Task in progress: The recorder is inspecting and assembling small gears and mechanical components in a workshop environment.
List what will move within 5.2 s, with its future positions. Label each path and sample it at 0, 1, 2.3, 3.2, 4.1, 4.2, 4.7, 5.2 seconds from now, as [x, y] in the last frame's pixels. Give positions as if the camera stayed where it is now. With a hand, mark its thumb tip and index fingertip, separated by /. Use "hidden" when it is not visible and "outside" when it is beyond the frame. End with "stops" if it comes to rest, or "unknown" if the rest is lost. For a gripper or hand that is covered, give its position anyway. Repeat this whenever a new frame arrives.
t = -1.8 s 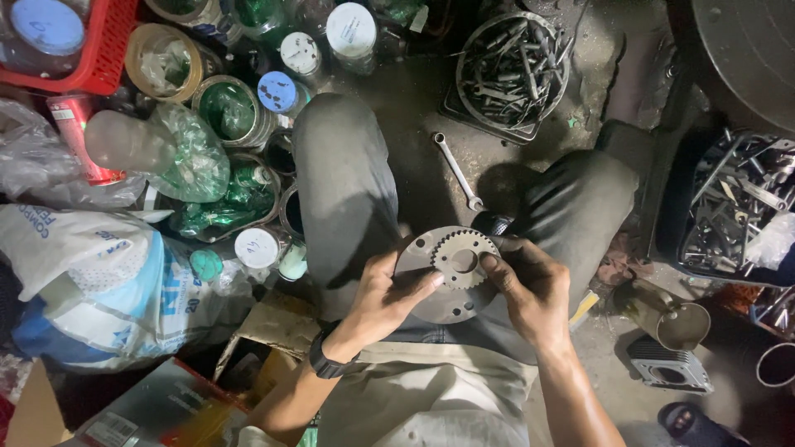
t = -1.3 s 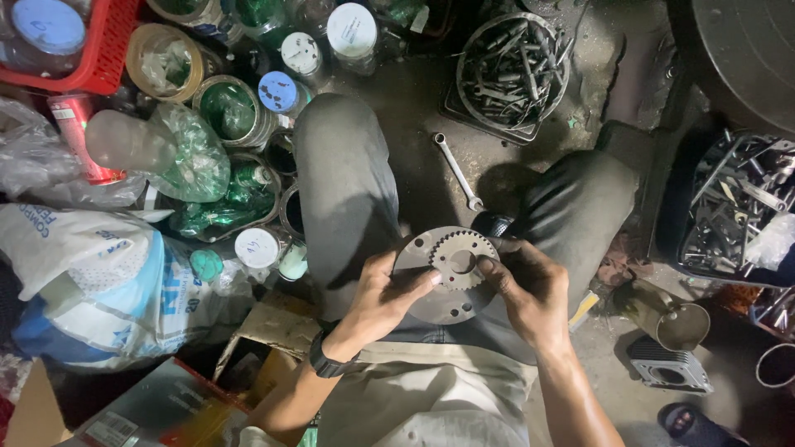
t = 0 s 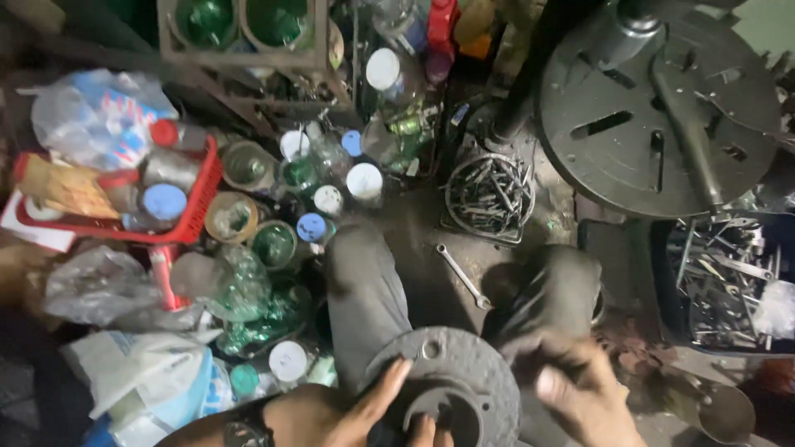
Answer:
round metal flange plate with holes: [442, 400] [464, 343] [469, 328] [473, 355] [484, 417] [485, 413] [480, 370] [474, 367]
small toothed steel gear: hidden hidden hidden hidden [497, 407] [499, 402] [498, 365] [493, 360]
left hand: [437, 421]/[451, 423] [428, 347]/[430, 317] [436, 336]/[427, 305] [459, 376]/[451, 331] [446, 414]/[471, 429] [449, 420]/[473, 428] [445, 371]/[463, 343] [458, 378]/[443, 327]
right hand: [534, 373]/[518, 350] [516, 365]/[518, 355] [517, 346]/[514, 326] [520, 338]/[519, 324] [532, 408]/[526, 375] [528, 403]/[524, 377] [532, 372]/[529, 346] [522, 364]/[518, 342]

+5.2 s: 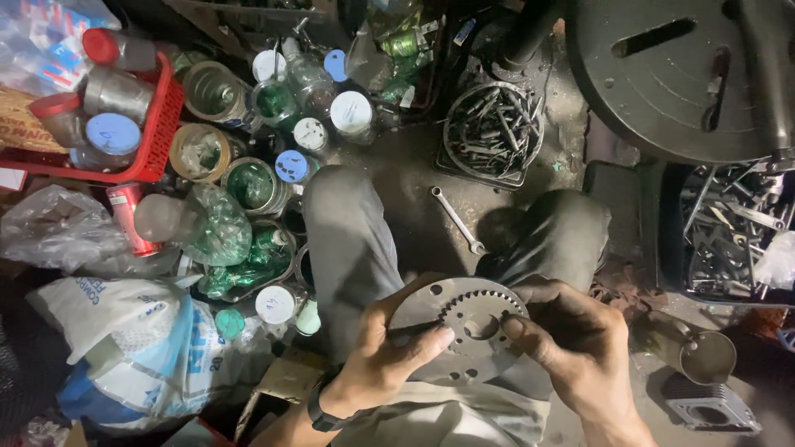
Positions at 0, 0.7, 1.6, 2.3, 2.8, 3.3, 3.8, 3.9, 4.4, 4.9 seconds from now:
round metal flange plate with holes: [458, 332] [455, 331] [449, 322] [448, 323] [440, 312] [445, 312] [442, 313] [444, 315] [481, 357] [482, 402]
small toothed steel gear: [481, 323] [478, 322] [471, 314] [469, 315] [462, 303] [466, 304] [466, 307] [467, 311] hidden hidden
left hand: [441, 343]/[425, 287] [438, 341]/[420, 284] [442, 321]/[440, 297] [446, 321]/[445, 293] [439, 313]/[437, 288] [442, 312]/[438, 289] [441, 316]/[439, 291] [442, 320]/[439, 292] [453, 373]/[456, 355] [380, 380]/[425, 375]
right hand: [513, 329]/[510, 304] [511, 327]/[505, 299] [506, 324]/[515, 310] [507, 321]/[516, 302] [493, 328]/[503, 283] [477, 331]/[489, 304] [488, 326]/[494, 312] [487, 327]/[494, 316] [507, 324]/[524, 305] [557, 418]/[574, 397]

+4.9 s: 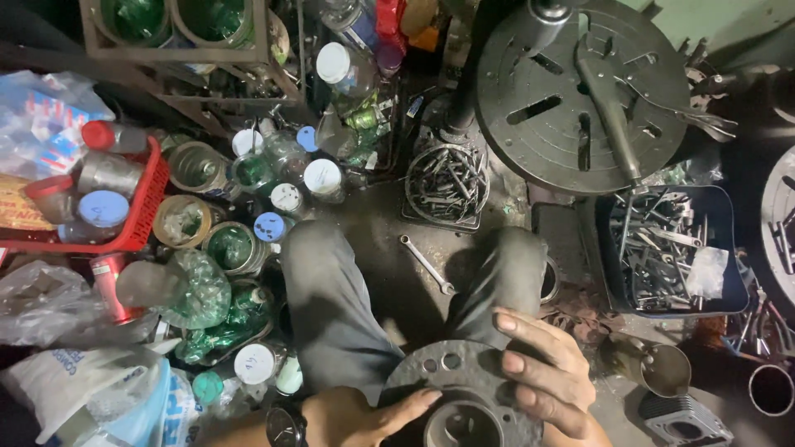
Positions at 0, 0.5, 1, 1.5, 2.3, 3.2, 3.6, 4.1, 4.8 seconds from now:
round metal flange plate with holes: [460, 407] [410, 393] [334, 406] [317, 416] [313, 413] [404, 354] [407, 348] [420, 345] [431, 338]
small toothed steel gear: hidden hidden hidden hidden hidden [417, 340] [424, 334] [435, 334] [445, 328]
left hand: [369, 410]/[411, 400] [383, 418]/[390, 407] outside outside outside [396, 355]/[393, 326] [403, 353]/[389, 305] [423, 340]/[414, 307] [440, 333]/[434, 317]
right hand: [512, 394]/[522, 372] [462, 362]/[467, 347] [383, 340]/[386, 310] [356, 342]/[365, 327] [349, 347]/[355, 358] [440, 354]/[432, 334] [445, 353]/[437, 332] [460, 350]/[444, 324] [470, 343]/[458, 322]

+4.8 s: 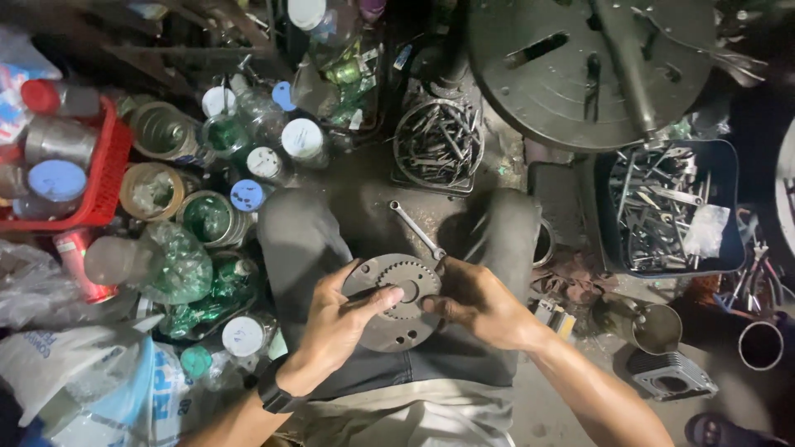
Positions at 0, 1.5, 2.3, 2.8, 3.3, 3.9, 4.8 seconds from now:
round metal flange plate with holes: [391, 302] [384, 258] [373, 285] [377, 292] [381, 295] [394, 296] [392, 292]
small toothed steel gear: [406, 291] [396, 246] [389, 278] [397, 285] [401, 289] [412, 292] [409, 289]
steel locking pliers: [627, 60] [586, 361] [480, 331] [470, 327] stops
left hand: [399, 296]/[395, 280] [385, 248]/[385, 224] [381, 279]/[390, 254] [390, 285]/[398, 261] [395, 289]/[402, 263] [406, 291]/[411, 267] [403, 288]/[405, 258]
right hand: [432, 306]/[421, 285] [593, 443]/[592, 385] [504, 381]/[496, 328] [503, 377]/[488, 330] [490, 369]/[499, 312] [490, 359]/[493, 311] [505, 371]/[503, 307]

